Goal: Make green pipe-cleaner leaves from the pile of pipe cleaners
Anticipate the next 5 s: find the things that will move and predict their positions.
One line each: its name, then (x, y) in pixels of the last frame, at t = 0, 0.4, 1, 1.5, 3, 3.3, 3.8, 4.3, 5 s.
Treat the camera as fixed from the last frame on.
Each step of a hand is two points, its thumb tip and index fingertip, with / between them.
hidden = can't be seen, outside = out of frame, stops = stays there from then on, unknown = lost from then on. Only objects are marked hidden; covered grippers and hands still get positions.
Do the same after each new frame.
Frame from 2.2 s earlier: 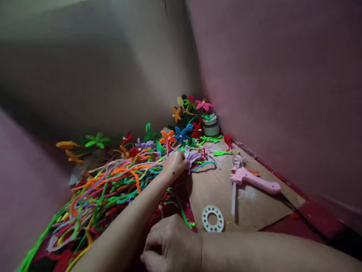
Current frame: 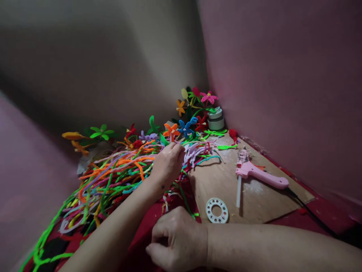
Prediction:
left hand: (183, 152)/(185, 153) (155, 196)/(158, 196) (164, 211)/(167, 211) (153, 226)/(157, 222) outside outside outside (133, 244)/(141, 239) (144, 192)/(148, 179)
right hand: (149, 249)/(161, 253) (171, 178)/(179, 203) (167, 185)/(176, 210) (165, 188)/(170, 211) (161, 194)/(169, 214) (163, 190)/(171, 209) (164, 187)/(171, 208) (163, 177)/(168, 201) outside

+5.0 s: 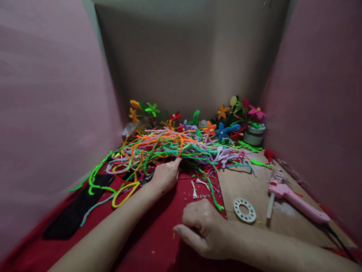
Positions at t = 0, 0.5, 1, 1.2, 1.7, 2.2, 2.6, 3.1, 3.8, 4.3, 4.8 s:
bunch of short lilac pipe cleaners: (228, 156) (228, 156) (228, 156) (228, 156) (224, 157) (227, 153) (230, 139) (228, 134) (229, 152) (229, 156) hidden
left hand: (178, 168)/(181, 160) (186, 169)/(187, 171) (222, 227)/(246, 206) (199, 175)/(206, 185) (207, 188)/(203, 198) (207, 191)/(204, 200) (208, 192)/(204, 202) (207, 193)/(203, 203) (207, 195)/(204, 205) (207, 195)/(204, 206) (204, 193)/(204, 201)
right hand: (177, 231)/(193, 242) (171, 252)/(191, 243) unknown

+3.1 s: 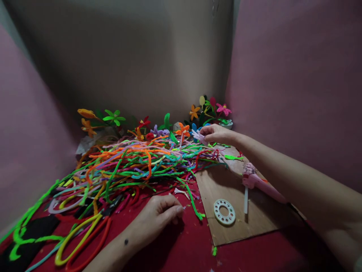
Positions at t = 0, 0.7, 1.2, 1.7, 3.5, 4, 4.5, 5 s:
bunch of short lilac pipe cleaners: (199, 137) (204, 154) (205, 158) hidden (208, 159) stops
left hand: (184, 208)/(182, 221) (184, 211)/(183, 223) (184, 211)/(183, 225) (181, 210)/(182, 219) (125, 172)/(129, 163) (133, 177)/(138, 178) (131, 174)/(133, 178) (132, 173)/(136, 170)
right hand: (207, 141)/(201, 140) (209, 154)/(201, 152) (210, 154)/(204, 153) (188, 161)/(182, 165) (162, 207)/(160, 208) (164, 224)/(164, 227) (165, 235)/(165, 234) (166, 235)/(164, 233)

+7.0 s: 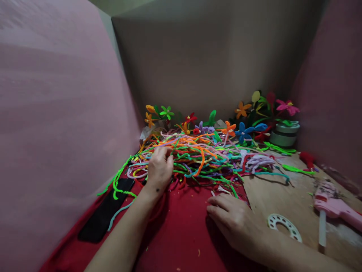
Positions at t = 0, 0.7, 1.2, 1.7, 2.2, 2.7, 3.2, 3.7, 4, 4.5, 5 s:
green pipe cleaner: hidden (200, 176) (240, 173) (215, 172) (182, 169) (205, 171) (209, 174) (216, 192) (220, 193) (221, 190) (222, 186)
left hand: (171, 155)/(174, 154) (170, 160)/(170, 151) (194, 171)/(195, 171) (196, 186)/(204, 175) (181, 163)/(185, 166) (198, 176)/(200, 173) (201, 178)/(200, 174) (217, 196)/(219, 195) (215, 185)/(216, 188) (216, 169)/(218, 171) (222, 174)/(220, 179)

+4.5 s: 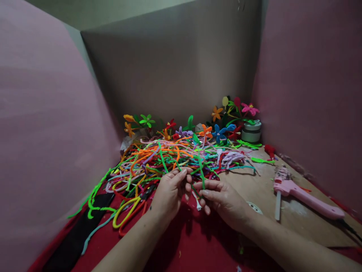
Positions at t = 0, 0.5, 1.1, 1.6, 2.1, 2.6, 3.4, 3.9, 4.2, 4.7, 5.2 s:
green pipe cleaner: (195, 189) (196, 185) (192, 187) (191, 189) (190, 186) (193, 168) (190, 179) (191, 180) (191, 177) (198, 175) (202, 170)
left hand: (189, 170)/(192, 171) (194, 173)/(193, 179) (188, 173)/(189, 175) (184, 172)/(185, 178) (176, 168)/(179, 173) (156, 164)/(163, 161) (158, 167)/(162, 159) (156, 166)/(160, 160) (149, 164)/(153, 159) (155, 164)/(158, 159) (163, 174)/(173, 157)
right hand: (201, 193)/(194, 188) (198, 193)/(196, 195) (194, 202)/(199, 212) (194, 202)/(197, 212) (196, 196)/(200, 211) (225, 155)/(224, 156) (227, 154)/(220, 153) (232, 150)/(228, 152) (235, 150)/(231, 149) (210, 173)/(205, 170) (216, 166)/(218, 164)

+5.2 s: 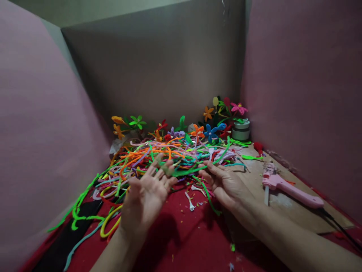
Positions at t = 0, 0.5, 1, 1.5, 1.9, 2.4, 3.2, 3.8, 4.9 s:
green pipe cleaner: (192, 171) (187, 187) (188, 188) (184, 188) (181, 187) (181, 188) (185, 195) (187, 195) (189, 191)
left hand: (150, 177)/(162, 159) (190, 188)/(193, 187) (190, 191)/(191, 195) (192, 194)/(193, 197) (191, 193)/(191, 198) (192, 191)/(190, 200) (187, 190)/(184, 195) (190, 192)/(187, 199) (190, 191)/(186, 201)
right hand: (206, 166)/(208, 163) (193, 184)/(195, 195) (186, 201)/(189, 214) (189, 210)/(191, 220) (191, 206)/(189, 215) (190, 204)/(193, 211) (189, 201)/(191, 211) (190, 202)/(191, 207) (191, 197)/(195, 202)

